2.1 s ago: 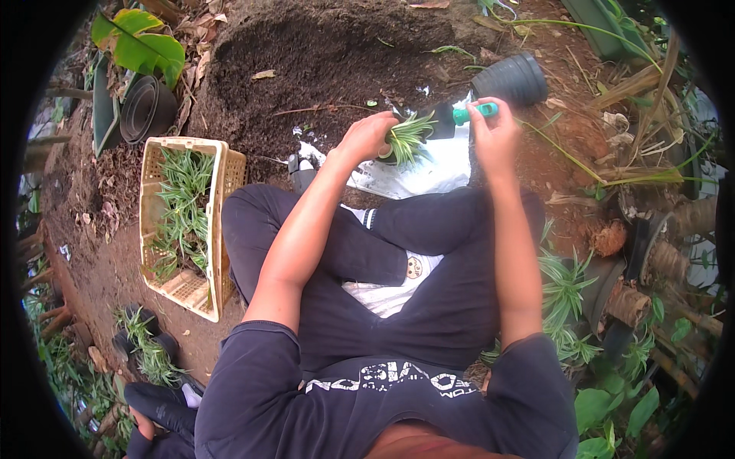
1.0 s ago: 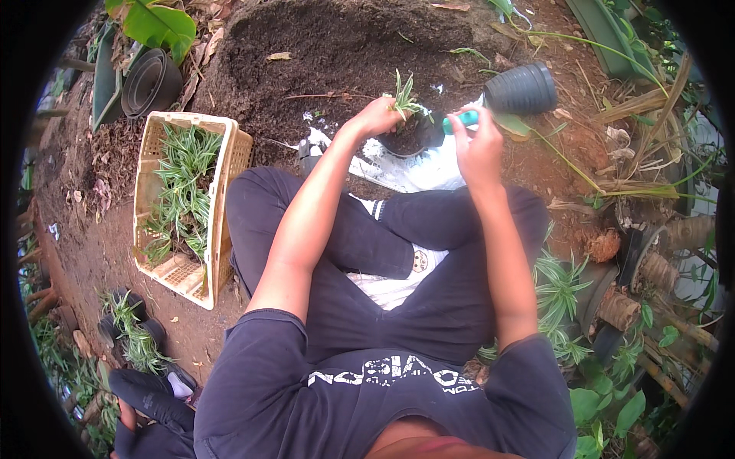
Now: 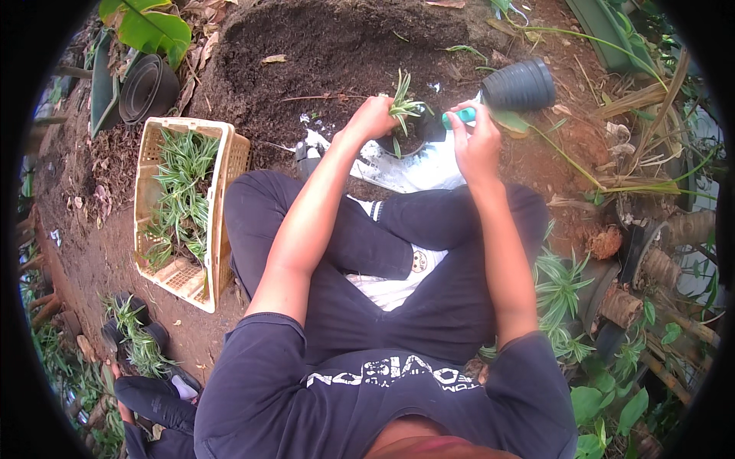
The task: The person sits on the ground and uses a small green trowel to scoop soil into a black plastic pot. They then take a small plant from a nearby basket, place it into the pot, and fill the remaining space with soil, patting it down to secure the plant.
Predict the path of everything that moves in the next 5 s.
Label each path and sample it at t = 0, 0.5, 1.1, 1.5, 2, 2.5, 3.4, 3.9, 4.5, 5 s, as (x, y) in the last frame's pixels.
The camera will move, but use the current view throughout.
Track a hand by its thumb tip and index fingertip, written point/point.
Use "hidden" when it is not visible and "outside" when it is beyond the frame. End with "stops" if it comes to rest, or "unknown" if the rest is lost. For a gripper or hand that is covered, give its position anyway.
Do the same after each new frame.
small trowel with green handle: (447, 120) (462, 116) (473, 116) (470, 117) (469, 116) (464, 122) (436, 131) (431, 136) (440, 132) (435, 124)
left hand: (403, 116)/(400, 113) (404, 120)/(400, 118) (408, 109)/(404, 103) (406, 104)/(397, 97) (396, 139)/(398, 100) (402, 137)/(410, 108) (407, 123)/(409, 120) stops
right hand: (449, 114)/(460, 106) (473, 110)/(483, 105) (487, 109)/(496, 105) (485, 108)/(494, 106) (486, 109)/(493, 105) (477, 114)/(486, 109) (438, 123)/(452, 116) (432, 128)/(449, 120) (440, 122)/(456, 114) (433, 120)/(444, 111)

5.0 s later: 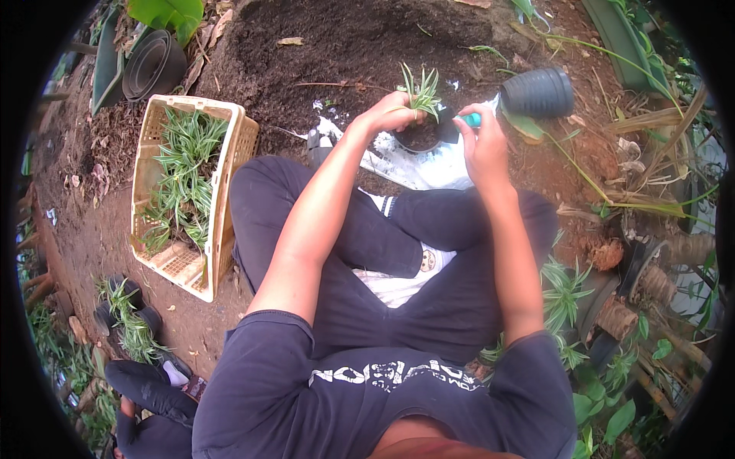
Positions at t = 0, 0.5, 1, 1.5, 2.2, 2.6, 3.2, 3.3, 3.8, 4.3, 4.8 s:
small trowel with green handle: (458, 124) (458, 123) (452, 127) (447, 121) (463, 128) (496, 117) (503, 117) (504, 117) (490, 113) (498, 134) (493, 116)
small spider plant: (421, 96) (421, 96) (422, 97) (423, 98) (425, 100) (414, 110) (409, 103) (410, 101) (422, 108) stops
left hand: (424, 115)/(426, 117) (423, 117)/(426, 116) (424, 117)/(426, 117) (425, 117)/(428, 117) (424, 121)/(430, 116) (398, 126)/(388, 104) (385, 117)/(373, 112) (385, 117)/(376, 109) (397, 116)/(392, 103) (397, 115)/(395, 105) (394, 115)/(396, 109)
right hand: (456, 120)/(468, 111) (457, 122)/(467, 113) (454, 121)/(467, 114) (440, 117)/(457, 108) (464, 118)/(477, 114) (519, 109)/(523, 109) (525, 108)/(529, 110) (526, 108)/(529, 110) (499, 116)/(504, 116) (497, 144)/(496, 144) (497, 134)/(499, 125)

